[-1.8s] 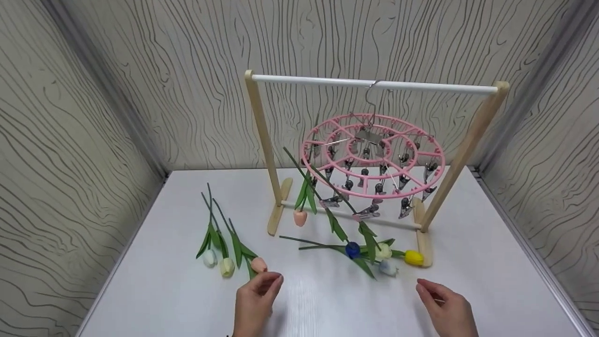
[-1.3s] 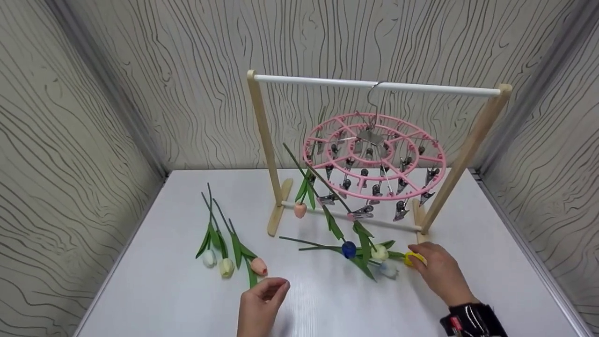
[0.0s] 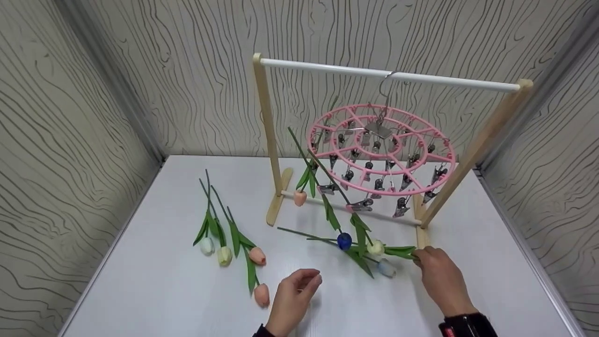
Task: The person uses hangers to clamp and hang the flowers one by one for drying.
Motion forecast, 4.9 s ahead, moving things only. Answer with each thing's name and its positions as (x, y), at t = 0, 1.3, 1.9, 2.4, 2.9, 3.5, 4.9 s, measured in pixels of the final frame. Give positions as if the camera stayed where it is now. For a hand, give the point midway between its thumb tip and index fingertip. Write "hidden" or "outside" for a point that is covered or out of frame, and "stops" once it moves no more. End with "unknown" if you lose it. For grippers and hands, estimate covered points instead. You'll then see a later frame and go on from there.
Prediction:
yellow tulip: (366, 247) (350, 304) (352, 297) (360, 290) (366, 277) (366, 257) (376, 246)
left hand: (329, 282) (330, 288) (330, 285) (339, 279) (343, 267) (345, 248) (354, 236)
right hand: (421, 267) outside (406, 306) (426, 219) (414, 206) (407, 222) (385, 234)

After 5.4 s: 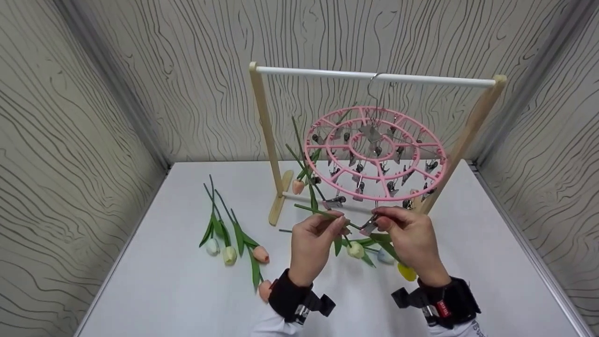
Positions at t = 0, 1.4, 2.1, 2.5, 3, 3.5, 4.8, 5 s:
yellow tulip: (373, 237) (358, 213) stops
pale blue tulip: (348, 242) (348, 242) (348, 242) (348, 242) (348, 242) (328, 227) (335, 252) (336, 258)
left hand: (352, 227) (338, 212) (329, 249) (316, 279) (312, 289) (313, 288) (316, 285) (316, 280)
right hand: (380, 224) (406, 255) (412, 279) (407, 293) (402, 283) (381, 267) (388, 286) (390, 291)

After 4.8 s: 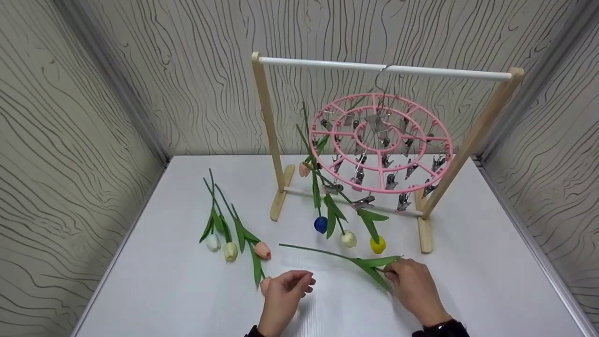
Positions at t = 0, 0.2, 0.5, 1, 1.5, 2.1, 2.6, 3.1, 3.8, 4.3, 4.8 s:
pale blue tulip: (350, 259) (353, 265) (351, 274) (350, 287) (355, 285) (363, 275) (363, 278) (363, 279) (362, 280) (362, 255) (364, 243)
left hand: (319, 282) (318, 277) (317, 269) (321, 272) (323, 276) (329, 272) (332, 270) (334, 269) (335, 267) (337, 245) (342, 232)
right hand: (392, 283) (394, 289) (389, 300) (385, 311) (393, 308) (431, 250) (442, 185) (432, 187) (414, 214) (388, 228) (375, 226)

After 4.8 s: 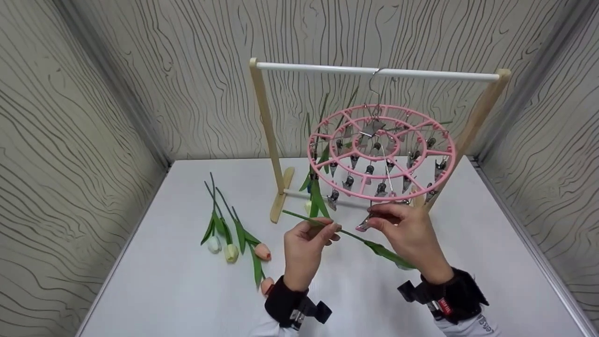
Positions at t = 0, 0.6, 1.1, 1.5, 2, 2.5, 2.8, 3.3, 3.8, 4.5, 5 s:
pale blue tulip: (365, 242) (370, 234) (369, 235) (369, 229) (363, 220) (364, 216) stops
left hand: (343, 232) (343, 227) (345, 226) (347, 226) (352, 222) (349, 219) (343, 228) (304, 253) (260, 253) (218, 220) (224, 220)
right hand: (375, 224) (377, 224) (375, 226) (378, 222) (395, 229) (402, 236) (407, 241) (415, 259) (417, 284) (394, 297) (361, 282)

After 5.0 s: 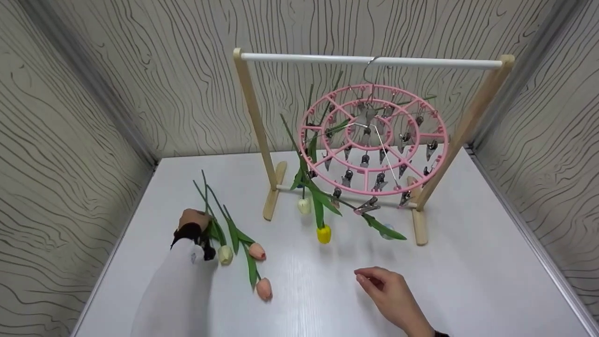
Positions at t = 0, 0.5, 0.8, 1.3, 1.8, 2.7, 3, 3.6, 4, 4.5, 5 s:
pale blue tulip: (207, 213) (211, 210) (213, 206) (227, 199) (276, 238) (309, 271) (312, 273) (299, 262) (298, 251) (301, 241) (312, 230)
left hand: (216, 227) (222, 222) (225, 215) (241, 206) (296, 248) (334, 282) (330, 272) (319, 256) (315, 249) (318, 239) (329, 230)
right hand: (363, 283) (352, 279) (352, 281) (344, 277) (345, 279) (337, 294) (344, 297) (355, 248) (348, 213) (352, 207) (355, 214)

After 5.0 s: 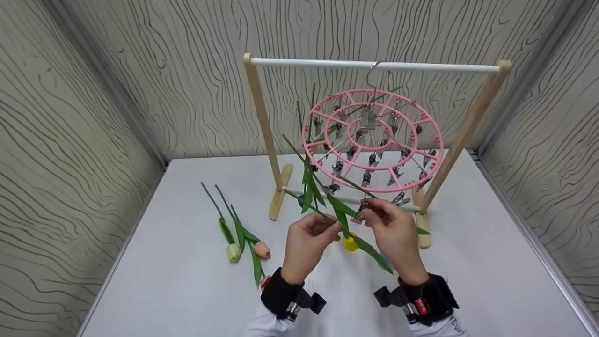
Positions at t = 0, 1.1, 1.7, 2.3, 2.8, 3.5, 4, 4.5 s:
pale blue tulip: (348, 233) (360, 224) (362, 223) (362, 224) (358, 223) (349, 213) (336, 207) (336, 207)
left hand: (347, 232) (354, 224) (358, 225) (360, 228) (353, 226) (341, 220) (328, 219) unknown
right hand: (369, 214) (381, 212) (384, 211) (381, 214) (379, 220) (395, 252) (402, 262) unknown

